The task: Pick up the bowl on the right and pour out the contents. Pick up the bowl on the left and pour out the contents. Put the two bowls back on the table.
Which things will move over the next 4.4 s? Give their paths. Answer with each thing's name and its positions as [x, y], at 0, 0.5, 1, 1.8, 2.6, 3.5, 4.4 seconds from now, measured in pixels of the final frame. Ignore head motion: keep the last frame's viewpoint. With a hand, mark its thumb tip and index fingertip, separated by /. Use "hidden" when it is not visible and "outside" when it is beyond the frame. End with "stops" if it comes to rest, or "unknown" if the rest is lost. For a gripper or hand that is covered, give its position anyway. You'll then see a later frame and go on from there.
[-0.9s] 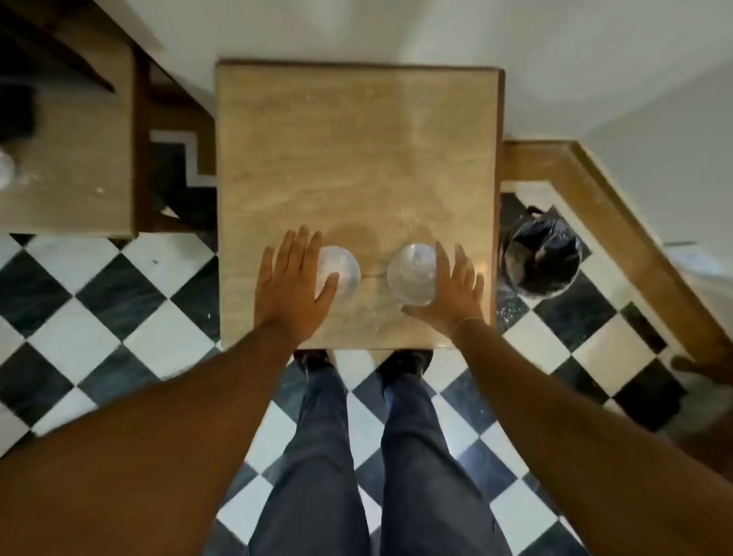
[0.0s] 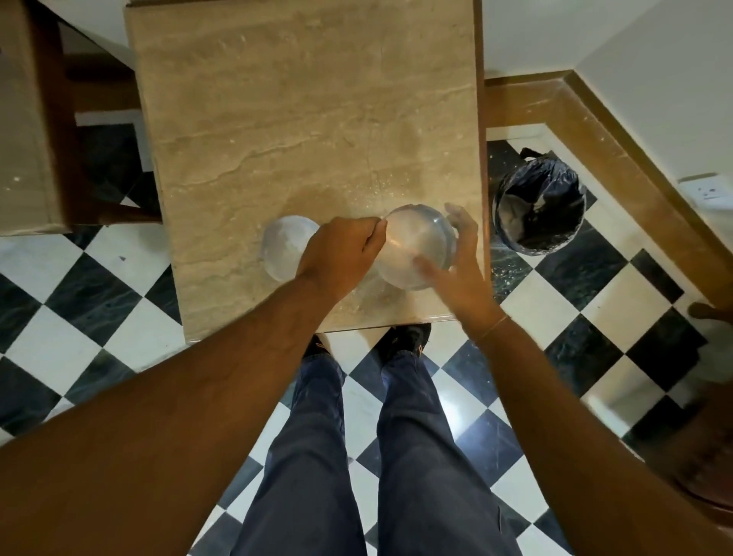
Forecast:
small round steel bowl: [415, 246] [497, 249] [576, 180] [587, 193] [405, 240] hidden [404, 241]
small round steel bowl: [293, 249] [293, 249] [293, 249] [293, 249] [298, 247] [445, 229] [619, 161]
left hand: [380, 219]/[369, 246] [434, 224]/[433, 226] [356, 241]/[346, 215] [327, 251]/[305, 224] [334, 273]/[283, 209] [469, 277]/[442, 166] [322, 238]/[296, 204]
right hand: [403, 245]/[436, 213] [548, 213]/[490, 219] [545, 177]/[601, 160] [565, 171]/[610, 177] [421, 208]/[419, 224] [470, 189]/[425, 203] [569, 168]/[649, 143]

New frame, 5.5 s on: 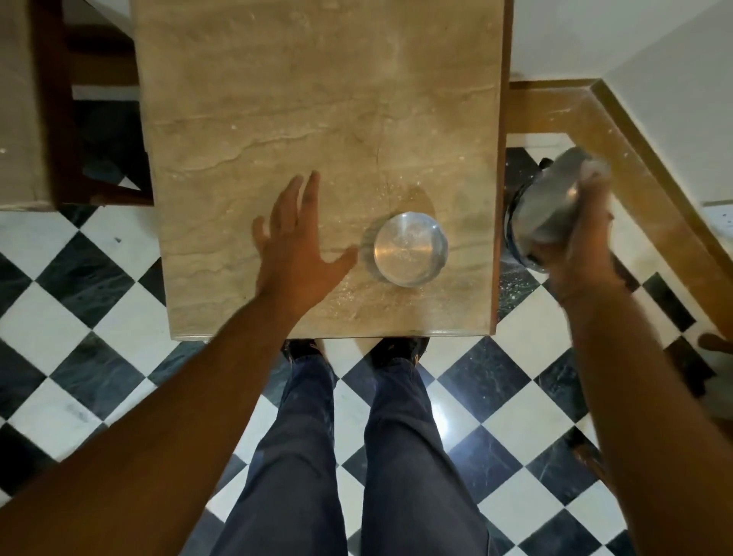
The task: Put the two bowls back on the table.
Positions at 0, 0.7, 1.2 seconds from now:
small round steel bowl: [554, 206] [303, 247] [310, 259]
left hand: [359, 245]/[311, 172] [338, 285]/[291, 199] [343, 294]/[305, 212]
right hand: [583, 165]/[559, 182] [394, 198]/[393, 211] [414, 196]/[418, 187]

